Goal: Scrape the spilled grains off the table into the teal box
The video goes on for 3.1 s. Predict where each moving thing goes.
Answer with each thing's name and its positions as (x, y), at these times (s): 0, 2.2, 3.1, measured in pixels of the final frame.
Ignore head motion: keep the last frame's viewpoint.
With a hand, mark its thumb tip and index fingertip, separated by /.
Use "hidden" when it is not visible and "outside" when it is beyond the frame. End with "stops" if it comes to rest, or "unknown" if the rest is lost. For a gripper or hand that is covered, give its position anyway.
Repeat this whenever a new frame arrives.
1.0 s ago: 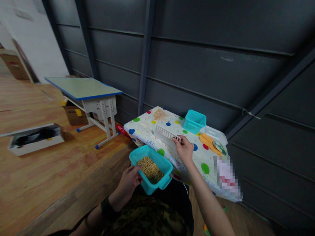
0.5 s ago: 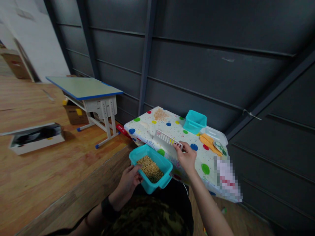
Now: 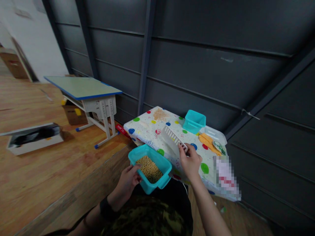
white slotted plastic scraper: (172, 141) (157, 122) (153, 121)
left hand: (144, 166)/(142, 165) (140, 165)/(136, 169) unknown
right hand: (181, 145)/(181, 146) (163, 121)/(167, 121) (157, 117)/(163, 117)

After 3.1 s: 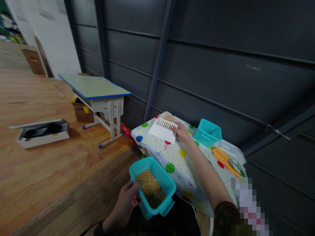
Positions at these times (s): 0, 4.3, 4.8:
white slotted plastic scraper: (163, 129) (182, 126) (183, 128)
right hand: (169, 126)/(174, 126) (187, 133)/(187, 131) (189, 136)/(188, 136)

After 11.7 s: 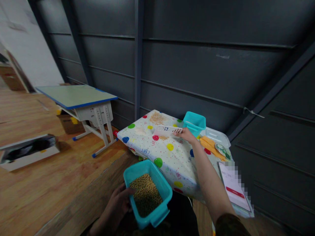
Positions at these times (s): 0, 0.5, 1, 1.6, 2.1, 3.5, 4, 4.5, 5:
teal plastic box containing beans: (147, 193) (147, 190) (146, 187) (149, 187) (150, 184) (149, 181) (148, 180) (147, 179) (146, 178)
white slotted plastic scraper: hidden (169, 132) (170, 135) (181, 139) (183, 148) (181, 158) (174, 165) (179, 150) (171, 159)

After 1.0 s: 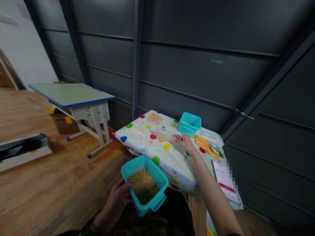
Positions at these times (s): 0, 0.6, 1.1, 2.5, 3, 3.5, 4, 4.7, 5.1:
teal plastic box containing beans: (144, 184) (147, 185) (148, 182) (147, 178) (146, 177) stops
white slotted plastic scraper: (167, 134) (177, 138) (180, 147) (178, 156) (171, 162) (176, 148) (169, 158) (172, 145) (170, 152)
left hand: (137, 185)/(134, 179) (140, 183)/(136, 179) (143, 181)/(139, 176) (142, 176)/(140, 172) (141, 176)/(139, 171) unknown
right hand: (173, 138)/(178, 142) (181, 144)/(181, 147) (181, 155)/(181, 161) (181, 160)/(180, 166) (175, 167)/(173, 171) (179, 153)/(178, 160) (172, 162)/(171, 166) (176, 149)/(175, 155) (174, 158)/(173, 162)

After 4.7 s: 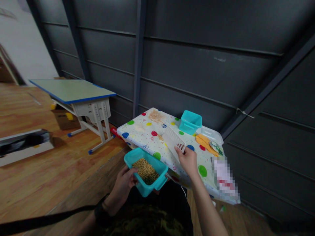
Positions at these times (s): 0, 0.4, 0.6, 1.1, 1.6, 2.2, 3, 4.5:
white slotted plastic scraper: (173, 142) (171, 149) (170, 155) (169, 159) (168, 163) (171, 159) (175, 147) (171, 141)
small clump of tan grains: (160, 138) (158, 138) (158, 138) (158, 138) (158, 138) (158, 138) (158, 138) (152, 139)
right hand: (176, 145)/(176, 151) (175, 154)/(174, 159) (173, 158)/(172, 163) (170, 162)/(168, 167) (170, 168)/(169, 172) (173, 162)/(172, 165) (178, 151)/(177, 154) (173, 143)/(173, 145)

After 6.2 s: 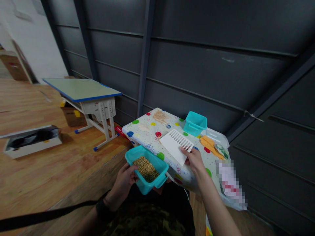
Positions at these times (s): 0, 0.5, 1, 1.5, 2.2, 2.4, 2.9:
white slotted plastic scraper: (176, 146) (172, 155) (178, 139) (173, 136) (168, 141) (168, 144) (165, 148)
small clump of tan grains: (157, 140) (157, 140) (157, 140) (157, 140) (152, 142) (151, 143) hidden
right hand: (179, 147)/(181, 148) (176, 157)/(176, 158) (179, 140)/(181, 141) (176, 138)/(177, 137) (172, 143)/(174, 142) (172, 146)/(173, 145) (170, 150)/(171, 148)

